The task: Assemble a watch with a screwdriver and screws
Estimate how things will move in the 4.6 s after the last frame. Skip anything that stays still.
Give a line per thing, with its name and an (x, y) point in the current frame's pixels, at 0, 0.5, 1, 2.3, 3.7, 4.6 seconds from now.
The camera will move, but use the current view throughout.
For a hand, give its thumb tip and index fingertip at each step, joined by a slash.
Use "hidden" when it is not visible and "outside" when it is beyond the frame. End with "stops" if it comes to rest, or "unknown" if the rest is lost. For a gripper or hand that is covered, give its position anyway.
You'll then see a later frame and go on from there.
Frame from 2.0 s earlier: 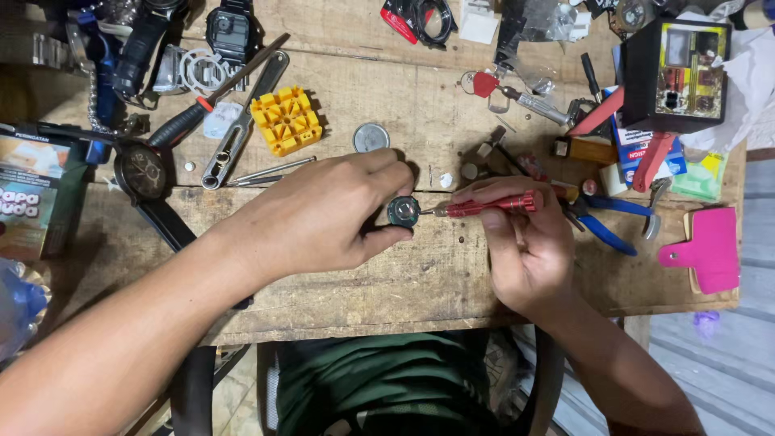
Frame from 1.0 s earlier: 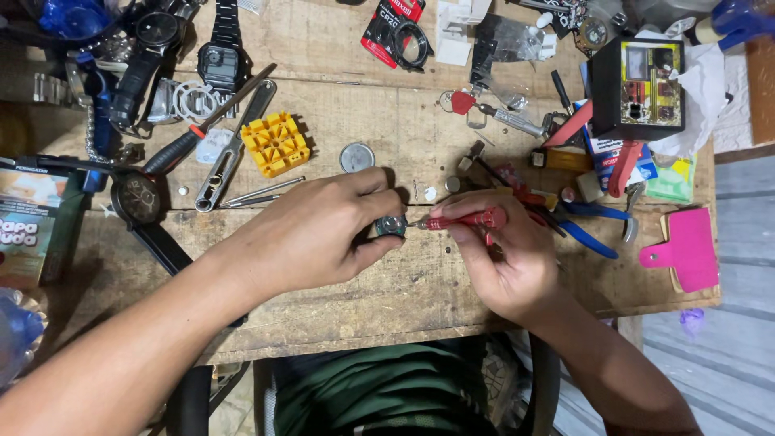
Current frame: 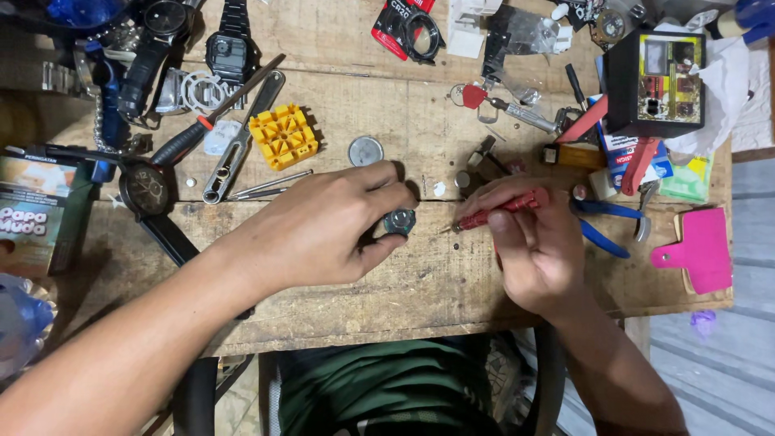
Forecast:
red precision screwdriver: (494, 212) (490, 216) (488, 212) hidden hidden (445, 226)
small round dark watch movement: (400, 222) (398, 222) (398, 224) (420, 226) (425, 227) (403, 225)
left hand: (402, 245)/(408, 209) (392, 243)/(415, 210) (391, 245)/(412, 210) (411, 245)/(444, 213) (423, 250)/(439, 220) (399, 251)/(419, 212)
right hand: (495, 212)/(482, 208) (485, 213)/(475, 211) (485, 205)/(477, 201) (440, 226)/(443, 192) (440, 236)/(432, 231) (439, 239)/(451, 218)

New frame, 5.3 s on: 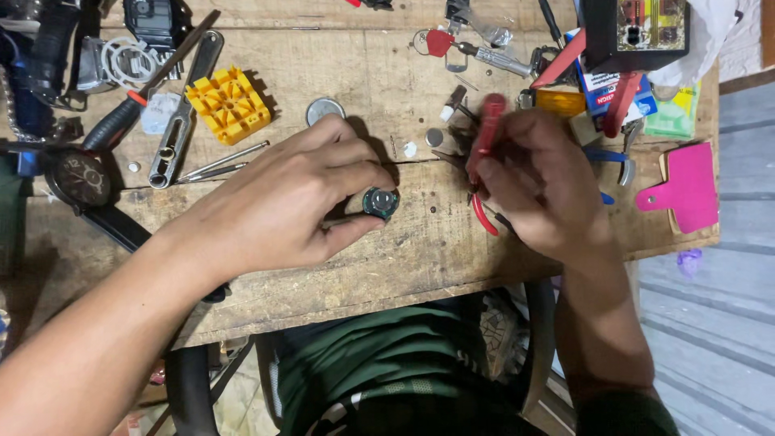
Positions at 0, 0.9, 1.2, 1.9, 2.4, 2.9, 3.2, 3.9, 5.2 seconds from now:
red precision screwdriver: (484, 143) (521, 224) (521, 223) (518, 223) (511, 217) (469, 204) (464, 202) (459, 200) (415, 215)
left hand: (381, 234)/(392, 188) (380, 229)/(386, 192) (381, 229)/(386, 191) (380, 229)/(382, 193) (377, 230)/(380, 196) stops
right hand: (483, 166)/(491, 146) (517, 227)/(549, 218) (514, 228)/(546, 218) (513, 229)/(547, 217) (506, 221)/(541, 212) (462, 208)/(489, 191) (458, 205)/(489, 189) (455, 205)/(486, 189) (424, 233)/(423, 214)

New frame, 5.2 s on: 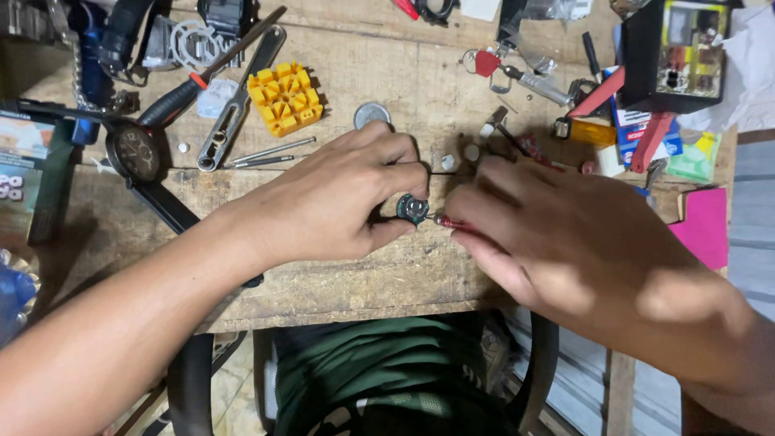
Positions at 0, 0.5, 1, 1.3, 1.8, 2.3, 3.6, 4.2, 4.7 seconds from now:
red precision screwdriver: (458, 224) (452, 225) (445, 225) (445, 226) (459, 217) (462, 216) (483, 204) (511, 129) (494, 118)
left hand: (410, 236)/(415, 203) (416, 234)/(414, 204) (415, 235)/(417, 205) (415, 234)/(418, 204) (413, 234)/(417, 203) (416, 234)/(414, 204) (417, 236)/(418, 200) (417, 259)/(421, 181) (397, 236)/(413, 203)
right hand: (465, 242)/(465, 224) (432, 239)/(466, 225) (454, 232)/(461, 225) (453, 238)/(451, 221) (438, 238)/(471, 200) (430, 225)/(470, 206) (450, 220)/(471, 207) (507, 134)/(511, 120) (491, 122)/(494, 109)

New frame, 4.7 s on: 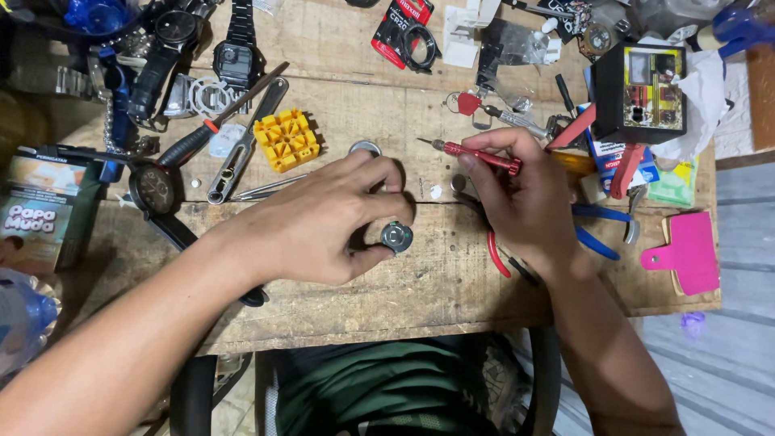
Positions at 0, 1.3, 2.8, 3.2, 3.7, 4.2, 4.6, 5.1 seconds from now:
red precision screwdriver: (472, 154) (505, 165) (477, 236) (476, 234) (473, 236) (471, 236) (473, 233) (478, 237)
left hand: (387, 261)/(402, 231) (392, 255)/(390, 221) (391, 255)/(392, 217) (393, 256)/(393, 216) (391, 255)/(391, 215) (392, 255)/(392, 214) (389, 257)/(395, 213) (394, 265)/(404, 212)
right hand: (469, 157)/(472, 146) (506, 162)/(508, 157) (483, 233)/(487, 235) (482, 230)/(492, 234) (479, 230)/(485, 238) (479, 228)/(483, 236) (483, 226)/(484, 232) (486, 229)/(494, 240)

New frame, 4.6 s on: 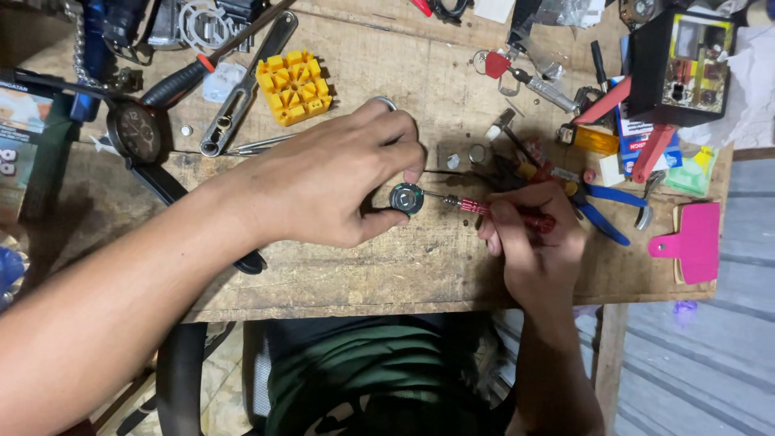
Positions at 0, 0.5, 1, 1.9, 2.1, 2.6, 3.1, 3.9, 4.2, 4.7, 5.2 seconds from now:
left hand: (400, 229)/(409, 181) (406, 238)/(419, 181) (409, 236)/(420, 185) (409, 226)/(418, 175) stops
right hand: (502, 202)/(503, 209) (506, 206)/(512, 218) (510, 206)/(516, 218) (512, 194)/(506, 208) (510, 191)/(505, 207) (513, 196)/(508, 207) (514, 196)/(516, 210) (509, 193)/(512, 214) stops

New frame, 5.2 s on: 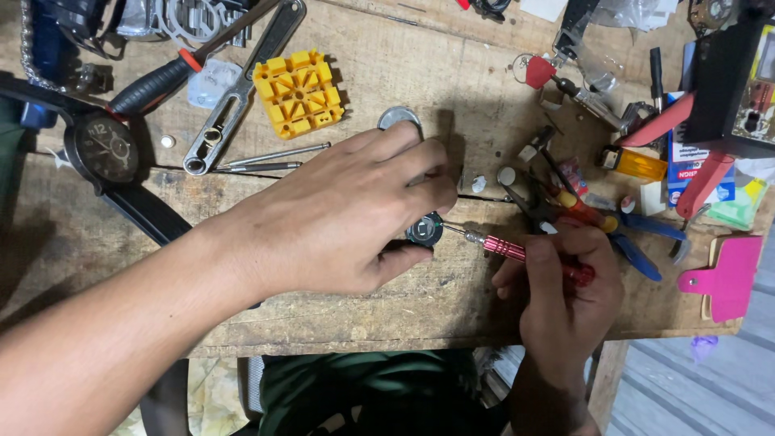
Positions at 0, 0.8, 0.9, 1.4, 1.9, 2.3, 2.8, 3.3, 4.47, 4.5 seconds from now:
red precision screwdriver: (517, 252) (518, 252) (518, 252) (529, 256) (535, 246) (549, 226) (526, 227) (524, 228) (488, 239) (487, 238)
left hand: (423, 267)/(441, 202) (423, 266)/(459, 222) (422, 267)/(451, 224) (421, 269)/(445, 223) (423, 272)/(444, 207) stops
right hand: (542, 239)/(542, 260) (541, 239)/(542, 256) (541, 240)/(545, 260) (554, 246)/(549, 259) (538, 257)/(553, 243) (549, 221)/(546, 211) (524, 223)/(520, 212) (522, 228)/(518, 213) (484, 258)/(479, 229) (488, 257)/(477, 236)

